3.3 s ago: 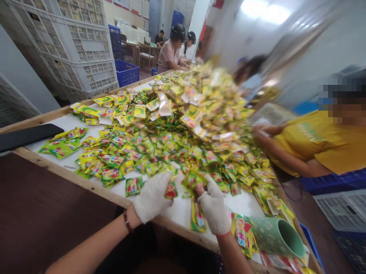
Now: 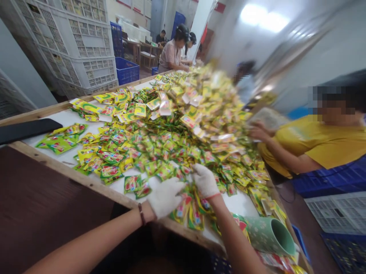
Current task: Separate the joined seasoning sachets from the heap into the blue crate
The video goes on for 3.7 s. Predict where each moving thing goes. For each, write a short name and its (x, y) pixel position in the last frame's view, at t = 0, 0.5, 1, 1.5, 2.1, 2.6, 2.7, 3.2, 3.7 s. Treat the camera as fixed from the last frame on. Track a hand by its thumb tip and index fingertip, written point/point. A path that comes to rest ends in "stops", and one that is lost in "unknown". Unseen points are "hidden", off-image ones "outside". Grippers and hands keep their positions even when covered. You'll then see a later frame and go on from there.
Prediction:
small green sachet: hidden hidden (169, 163) (170, 166) (175, 173) (173, 178) (173, 178) (170, 184) (173, 189)
yellow-green printed packet: hidden hidden hidden hidden hidden (221, 148) (217, 149) (191, 182) (187, 183)
small yellow sachet: hidden hidden (195, 172) (187, 178) (185, 171) hidden hidden hidden hidden
left hand: (182, 192)/(182, 193) (171, 162)/(171, 163) (166, 161)/(168, 162) (169, 165)/(168, 167) (181, 175)/(177, 174) (175, 180)/(175, 181) (176, 180)/(176, 177) (167, 191)/(169, 174) (168, 196)/(175, 180)
right hand: (194, 172)/(188, 170) (194, 168)/(191, 167) (199, 168)/(201, 170) (192, 177)/(191, 171) (182, 175)/(182, 167) (220, 144)/(220, 144) (217, 147)/(217, 146) (189, 183)/(186, 177) (186, 185)/(183, 182)

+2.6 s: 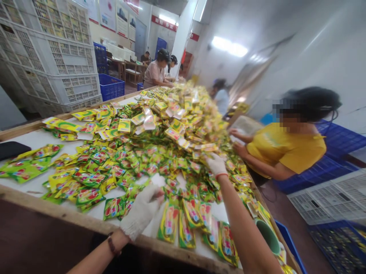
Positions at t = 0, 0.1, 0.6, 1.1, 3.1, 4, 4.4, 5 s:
small green sachet: (160, 193) (159, 194) (158, 201) (161, 206) hidden hidden hidden hidden
yellow-green printed packet: (205, 158) (201, 158) (176, 195) (172, 197) (157, 200) (156, 203) (155, 208) (176, 220)
left hand: (162, 195)/(162, 197) (163, 195)/(164, 192) (155, 209)/(156, 190) (156, 215)/(162, 195) (152, 201)/(154, 198) (150, 202)/(149, 211) (149, 211)/(154, 206) (177, 213)/(179, 203)
right hand: (203, 153)/(203, 153) (201, 156)/(201, 155) (175, 197)/(173, 190) (173, 200)/(170, 196) (162, 207)/(159, 204) (163, 207)/(162, 217) (164, 215)/(154, 217) (175, 180)/(170, 177)

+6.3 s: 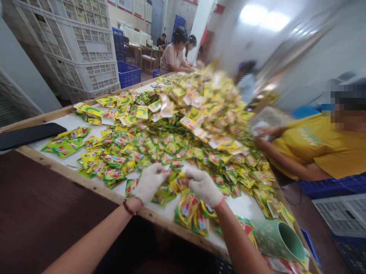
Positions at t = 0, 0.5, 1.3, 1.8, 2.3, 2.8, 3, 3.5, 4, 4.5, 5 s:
small green sachet: (166, 177) (170, 176) (176, 179) (172, 182) (168, 185) (169, 191) (171, 192) (174, 189) hidden hidden hidden
yellow-green printed packet: hidden hidden (210, 142) (191, 202) (187, 185) (184, 191) (184, 187) (180, 184) (175, 183) (167, 195) (167, 199)
left hand: (171, 172)/(165, 174) (176, 175)/(170, 170) (173, 180)/(176, 177) (175, 183)/(186, 176) (166, 189)/(166, 176) (166, 189)/(169, 181) (168, 188)/(171, 182) (171, 188)/(171, 177) (172, 189)/(172, 181) (162, 191)/(165, 185) (164, 188)/(166, 186)
right hand: (184, 180)/(183, 183) (182, 176)/(182, 170) (209, 134)/(208, 133) (192, 212)/(188, 207) (185, 183)/(186, 186) (186, 191)/(183, 192) (186, 186)/(188, 189) (184, 184)/(185, 189) (176, 190)/(177, 197) (174, 191)/(169, 186) (176, 190)/(172, 189)

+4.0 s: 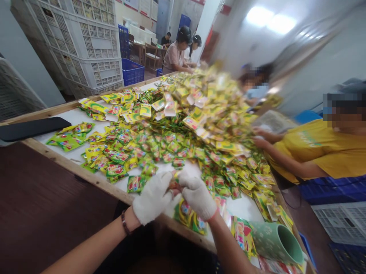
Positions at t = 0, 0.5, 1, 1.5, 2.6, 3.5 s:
yellow-green printed packet: (176, 181) (168, 193) (168, 197) (168, 200) (186, 191) (211, 216)
bunch of yellow-green packets: hidden hidden hidden hidden (201, 213) (226, 217)
left hand: (173, 187)/(174, 179) (164, 188)/(167, 183) (165, 186)/(167, 184) (168, 189)/(171, 191) (172, 179)/(170, 170) (205, 212)/(208, 203)
right hand: (178, 188)/(178, 195) (175, 189)/(171, 184) (177, 188)/(173, 188) (174, 196)/(166, 185) (196, 182)/(191, 176) (236, 229)/(245, 210)

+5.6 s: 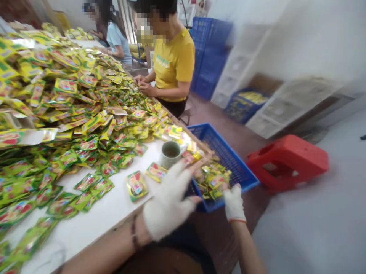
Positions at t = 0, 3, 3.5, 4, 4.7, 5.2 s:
left hand: (196, 196)/(193, 167) outside outside outside (66, 237)/(53, 222) (68, 239)/(59, 226)

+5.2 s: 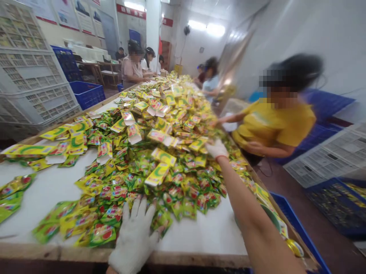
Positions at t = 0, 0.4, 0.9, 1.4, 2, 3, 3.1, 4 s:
yellow sleeve with white flap: (199, 145) (193, 150) (181, 159) stops
small yellow sachet: hidden hidden hidden (190, 186) (189, 184) (188, 216) (194, 219) (180, 220)
left hand: (158, 222)/(155, 205) (162, 223)/(157, 203) (165, 205)/(170, 203) (170, 189)/(173, 182) (173, 190)/(175, 192) (183, 211)/(182, 213) (181, 209)/(181, 212) (162, 233)/(161, 202)

